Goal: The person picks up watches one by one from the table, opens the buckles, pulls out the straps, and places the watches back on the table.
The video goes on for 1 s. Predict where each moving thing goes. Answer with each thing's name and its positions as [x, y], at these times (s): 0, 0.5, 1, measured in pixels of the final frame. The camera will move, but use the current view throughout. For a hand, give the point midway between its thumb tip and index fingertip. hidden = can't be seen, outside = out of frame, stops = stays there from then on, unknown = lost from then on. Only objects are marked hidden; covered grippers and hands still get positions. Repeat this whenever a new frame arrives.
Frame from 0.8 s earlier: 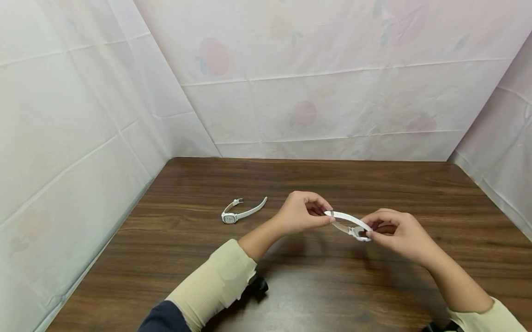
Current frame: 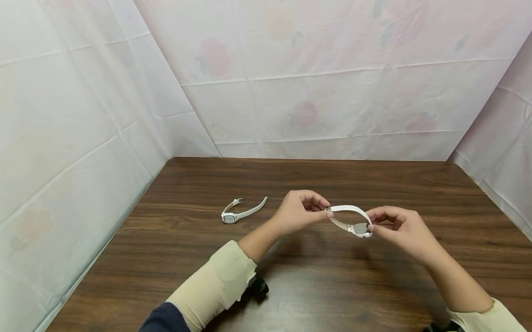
right hand: [361, 224] [359, 218] [362, 212]

